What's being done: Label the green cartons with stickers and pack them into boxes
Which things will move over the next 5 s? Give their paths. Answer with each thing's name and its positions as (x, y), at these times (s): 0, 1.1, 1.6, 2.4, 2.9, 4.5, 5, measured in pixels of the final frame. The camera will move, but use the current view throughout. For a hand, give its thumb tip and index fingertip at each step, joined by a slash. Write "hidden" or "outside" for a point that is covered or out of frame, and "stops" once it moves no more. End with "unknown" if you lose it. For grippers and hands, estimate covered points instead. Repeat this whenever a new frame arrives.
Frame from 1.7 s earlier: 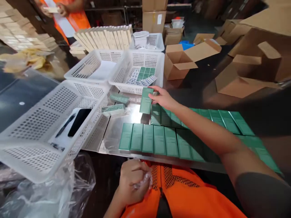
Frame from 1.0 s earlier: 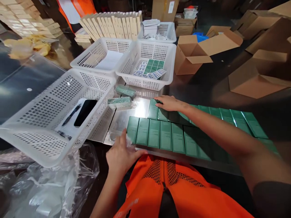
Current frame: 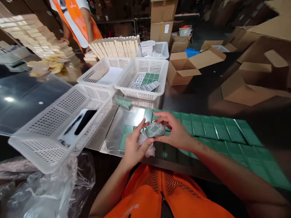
green carton: (155, 130) (165, 132) (137, 111) (142, 118) stops
green carton: (123, 102) (123, 102) (123, 102) (123, 100) (159, 115) (177, 146) (140, 111)
crumpled clear plastic wrap: (146, 145) (154, 144) (145, 165) (140, 171) (151, 139) hidden (138, 156)
left hand: (151, 138)/(144, 121) (157, 141)/(157, 133) (141, 163)/(141, 168) (138, 166)/(142, 166) (160, 138)/(148, 125) (172, 148)/(173, 147) (138, 155)/(138, 165)
right hand: (153, 138)/(153, 115) (166, 139)/(164, 123) (138, 101)/(137, 99) (128, 95)/(125, 97) (177, 83)/(165, 96) (199, 164)/(199, 135) (146, 98)/(142, 93)

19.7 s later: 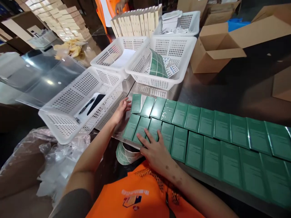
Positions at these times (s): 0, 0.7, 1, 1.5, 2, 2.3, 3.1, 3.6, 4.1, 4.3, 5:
sheet of green stickers: (127, 154) (127, 154) (127, 154) (127, 154) (127, 154) (135, 154) (134, 132) (128, 139) (124, 139) (123, 137) (121, 137)
green sticker: hidden hidden hidden hidden hidden hidden (148, 125) (140, 135) (138, 136) (136, 135) (135, 137)
green sticker: hidden hidden hidden hidden hidden hidden (131, 122) (125, 134) (124, 135) (123, 135) (121, 135)
left hand: (125, 102)/(129, 98) (162, 111)/(163, 99) (162, 111)/(162, 99) (160, 112)/(161, 99) (139, 93)/(136, 89) (134, 99)/(133, 99) (120, 144)/(108, 122) (116, 134)/(111, 125) (115, 136)/(109, 133) (113, 135)/(108, 133) (108, 131)/(103, 130)
right hand: (143, 152)/(140, 152) (143, 152)/(139, 151) (142, 152)/(140, 153) (140, 148)/(140, 149) (144, 160)/(141, 162) (156, 151)/(151, 150) (144, 146)/(147, 131) (144, 132)/(150, 122) (142, 129)/(147, 127) (137, 132)/(141, 127) (138, 132)/(144, 140)

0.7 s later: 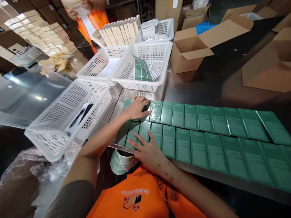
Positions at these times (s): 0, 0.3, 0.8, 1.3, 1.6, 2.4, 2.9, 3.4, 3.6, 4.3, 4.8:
sheet of green stickers: (123, 162) (123, 162) (123, 162) (123, 162) (123, 157) (120, 137) (115, 144) (112, 144) (111, 143) (109, 143) (107, 148)
green sticker: hidden hidden hidden hidden hidden (133, 128) (127, 138) (126, 140) (125, 139) (124, 141) (120, 143)
green sticker: hidden hidden hidden hidden hidden (117, 127) (113, 140) (113, 141) (112, 141) (110, 141) (108, 146)
left hand: (151, 112)/(151, 101) (150, 112)/(150, 100) (149, 113)/(149, 101) (127, 98)/(124, 95) (122, 104)/(122, 105) (109, 150)/(95, 130) (104, 141)/(99, 133) (105, 142)/(98, 141) (103, 142)/(97, 141) (97, 139)/(92, 139) (95, 144)/(95, 141)
right hand: (136, 155)/(133, 154) (135, 155)/(134, 156) (133, 151)/(134, 152) (136, 162)/(134, 165) (144, 152)/(140, 151) (131, 148)/(134, 133) (130, 135)/(136, 124) (129, 132)/(134, 129) (125, 136)/(129, 130) (127, 135)/(133, 142) (124, 141)/(123, 134)

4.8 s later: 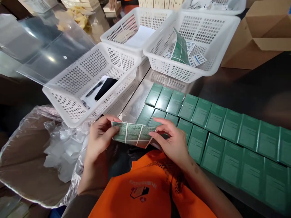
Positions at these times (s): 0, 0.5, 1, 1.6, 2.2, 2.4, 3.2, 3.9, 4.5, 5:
sheet of green stickers: (133, 134) (117, 138) (114, 146) (127, 142) (129, 140) (130, 140) (125, 142) (135, 123) (134, 124) (135, 116)
green sticker: (147, 133) (122, 160) (146, 118) (143, 119) (144, 120) (144, 120) (143, 120) hidden hidden hidden
green sticker: (133, 132) (115, 134) hidden hidden hidden hidden hidden (138, 121) (139, 121) (144, 126)
left hand: (119, 125)/(119, 122) (105, 123)/(109, 123) (124, 122)/(127, 125) (136, 124)/(132, 132) (135, 125)/(130, 130) (135, 125)/(130, 130) (135, 124)/(126, 130) (132, 120)/(129, 114) (131, 109)/(130, 108) (132, 99)/(130, 99)
right hand: (151, 131)/(151, 123) (133, 163)/(128, 170) (151, 112)/(157, 115) (146, 112)/(151, 114) (146, 114)/(150, 116) (146, 114)/(150, 116) (146, 115)/(154, 107) (148, 116)/(148, 111) (147, 116)/(147, 113) (154, 131)/(153, 134)

